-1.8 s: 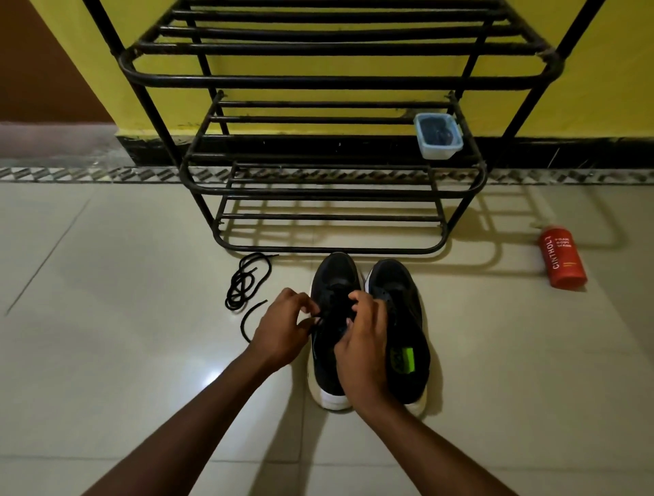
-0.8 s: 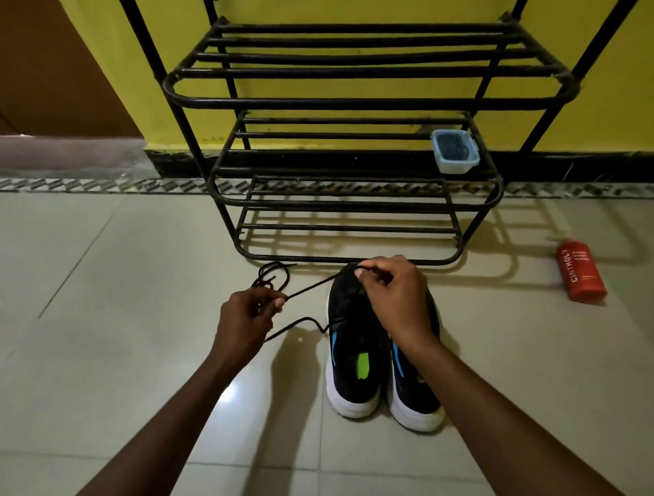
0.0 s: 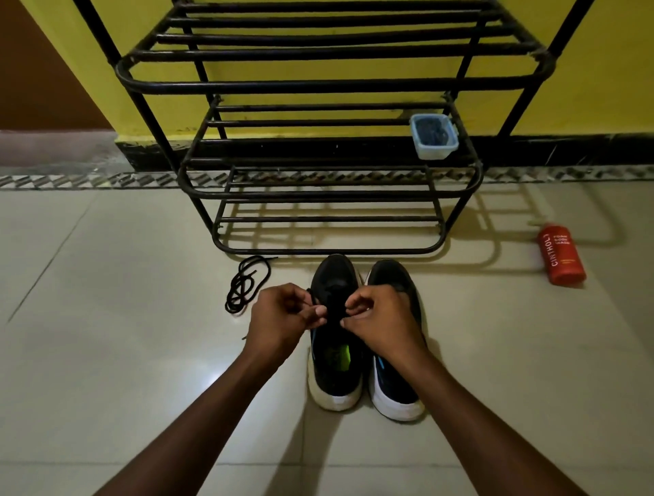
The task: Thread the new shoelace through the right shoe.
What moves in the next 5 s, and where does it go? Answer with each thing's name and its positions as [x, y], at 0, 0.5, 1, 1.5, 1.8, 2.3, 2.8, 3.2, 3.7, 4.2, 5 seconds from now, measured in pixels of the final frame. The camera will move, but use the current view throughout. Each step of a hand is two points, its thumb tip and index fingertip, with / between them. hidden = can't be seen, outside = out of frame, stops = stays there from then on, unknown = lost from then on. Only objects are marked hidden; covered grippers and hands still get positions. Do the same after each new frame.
black shoelace: [331, 312] [340, 310] [344, 311] [345, 310] [342, 307] [341, 307] [341, 307] [337, 308] [342, 308] [346, 283] [351, 251]
left hand: [320, 310]/[312, 308] [339, 316]/[339, 308] [344, 311]/[347, 312] [346, 316]/[346, 316] [337, 320]/[324, 304] [334, 318]/[313, 296] [335, 318]/[323, 311] [322, 282]/[323, 284] [317, 278]/[324, 275] [328, 233]/[338, 238] [338, 193]/[340, 186]
right hand: [342, 322]/[345, 308] [352, 317]/[357, 298] [354, 316]/[372, 279] [358, 310]/[354, 292] [381, 286]/[375, 278] [383, 264]/[373, 283] [363, 300]/[359, 306] [362, 291]/[358, 295] [379, 281]/[362, 266] [378, 225]/[367, 241] [373, 191]/[368, 181]

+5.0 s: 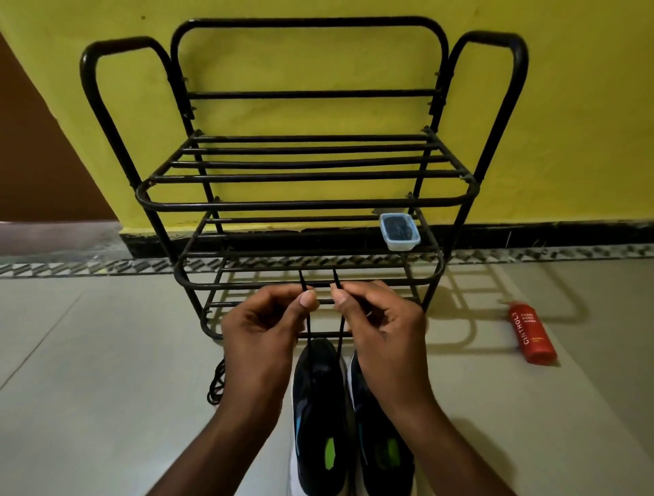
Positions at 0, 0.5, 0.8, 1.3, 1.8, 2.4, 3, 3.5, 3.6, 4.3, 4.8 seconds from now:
black shoelace: [323, 346] [324, 334] [322, 332] [320, 333] [318, 389] [316, 400] [308, 395] [293, 396] [294, 395] [334, 379] [332, 374]
left hand: [311, 295]/[313, 290] [311, 287]/[313, 284] [309, 289]/[311, 285] [309, 291]/[311, 284] [285, 315]/[291, 327] [287, 392]/[283, 389] [294, 363]/[296, 362] [274, 368]/[267, 377] [276, 364]/[269, 375] [339, 377]/[335, 385] [326, 384]/[311, 387]
right hand: [340, 292]/[337, 284] [339, 288]/[337, 284] [334, 290]/[333, 286] [331, 292]/[330, 286] [342, 321]/[342, 332] [336, 387]/[331, 381] [321, 378]/[325, 380] [311, 421]/[312, 415] [299, 414]/[312, 414] [350, 351]/[346, 352] [357, 359]/[348, 358]

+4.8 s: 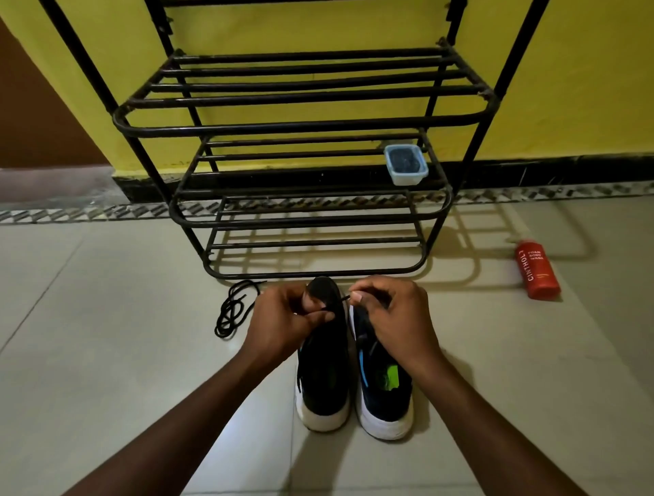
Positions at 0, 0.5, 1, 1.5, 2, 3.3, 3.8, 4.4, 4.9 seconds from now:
black shoelace: [333, 306] [326, 314] [324, 327] [324, 333] [326, 334] [321, 328] [322, 316] [324, 315] [314, 322]
left hand: [328, 316]/[312, 318] [314, 307]/[312, 308] [306, 312]/[292, 324] [289, 323]/[282, 334] [286, 325]/[278, 335] [306, 307]/[312, 315] [319, 327]/[316, 312] [314, 316]/[315, 312] [292, 302]/[285, 311]
right hand: [358, 291]/[350, 290] [358, 296]/[354, 299] [365, 317]/[379, 324] [391, 327]/[405, 332] [393, 330]/[409, 335] [348, 302]/[342, 305] [331, 314]/[329, 313] [336, 306]/[333, 309] [340, 331]/[329, 324]

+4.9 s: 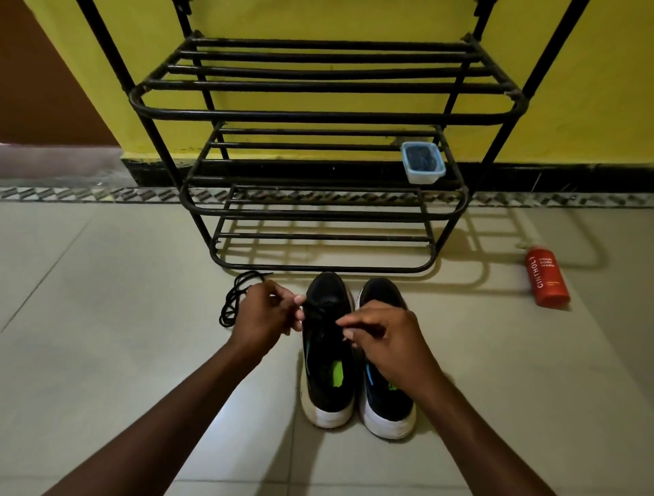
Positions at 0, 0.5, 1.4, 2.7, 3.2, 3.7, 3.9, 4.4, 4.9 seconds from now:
black shoelace: [323, 317] [331, 306] [331, 315] [330, 326] [330, 328] [329, 329] [318, 329] stops
black shoelace: [237, 297] [237, 297] [237, 297] [237, 297] [237, 297] [237, 297] [237, 297] [237, 297] [253, 317]
left hand: [301, 296]/[293, 304] [328, 287]/[329, 305] [318, 298]/[323, 299] [262, 340]/[292, 326] [261, 347]/[291, 332] [274, 340]/[294, 335] [319, 346]/[307, 335] [261, 322]/[264, 315] [248, 351]/[255, 342]
right hand: [349, 328]/[339, 320] [352, 295]/[335, 289] [343, 312]/[340, 302] [387, 333]/[376, 327] [385, 333]/[377, 330] [383, 333]/[375, 329] [355, 342]/[355, 314] [318, 331]/[317, 311] [292, 325]/[295, 318]

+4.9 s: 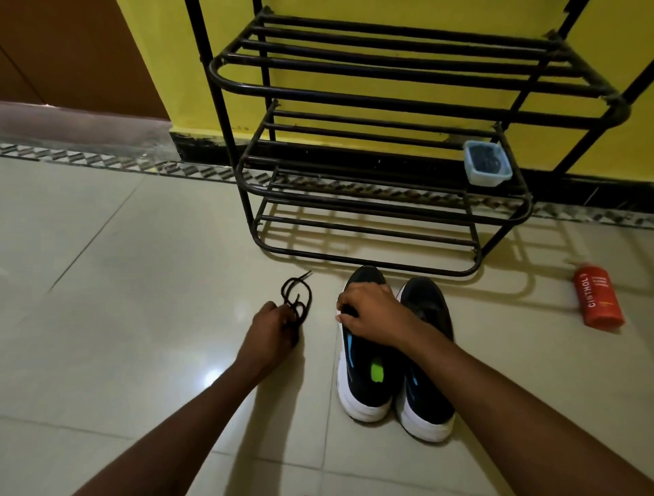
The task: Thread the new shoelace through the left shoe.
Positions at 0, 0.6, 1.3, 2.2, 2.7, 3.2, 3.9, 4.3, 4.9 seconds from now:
black shoelace: [296, 303] [307, 319] [308, 312] [306, 336] [293, 352] [291, 352] [324, 372] [395, 438] [414, 447]
left hand: [287, 335]/[293, 327] [298, 289]/[303, 291] [255, 319]/[248, 313] [280, 337]/[282, 356] [276, 340]/[281, 348] [271, 333]/[282, 345] [302, 381]/[300, 386] [408, 404]/[394, 401] [462, 374]/[460, 348]
right hand: [337, 315]/[338, 308] [332, 310]/[317, 280] [320, 275]/[321, 281] [335, 275]/[334, 263] [342, 279]/[341, 277] [365, 286]/[356, 287] [391, 327]/[373, 326] [443, 330]/[428, 333] [463, 323]/[457, 320]

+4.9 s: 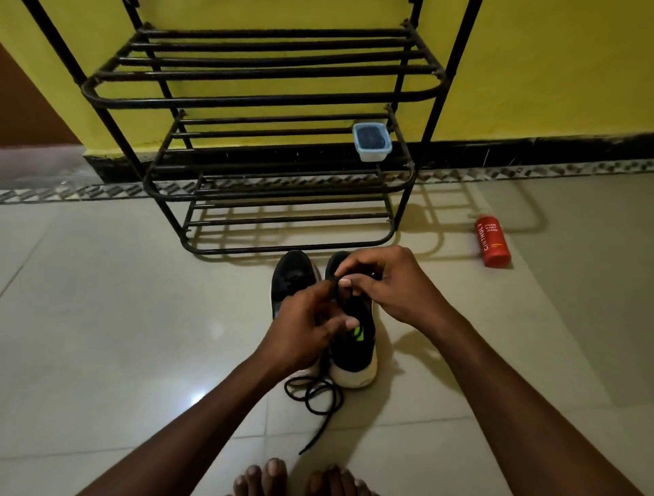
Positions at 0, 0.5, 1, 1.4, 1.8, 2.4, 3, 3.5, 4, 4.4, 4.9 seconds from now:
left hand: [354, 320]/[350, 298] [308, 330]/[306, 329] [331, 295]/[331, 303] [334, 254]/[340, 269] [338, 259]/[343, 257] [350, 280]/[351, 280] [347, 278]/[352, 279] [347, 279]/[352, 280] [347, 276]/[346, 270] [348, 275]/[347, 270] [347, 280]/[348, 274]
right hand: [344, 277]/[337, 275] [365, 280]/[349, 283] [363, 271]/[351, 263] [366, 291]/[367, 279] [352, 300]/[354, 277] [364, 285]/[360, 283] [362, 285]/[360, 281] [363, 286]/[360, 279] [360, 287]/[361, 284] [358, 274]/[361, 278] [380, 255]/[381, 255]

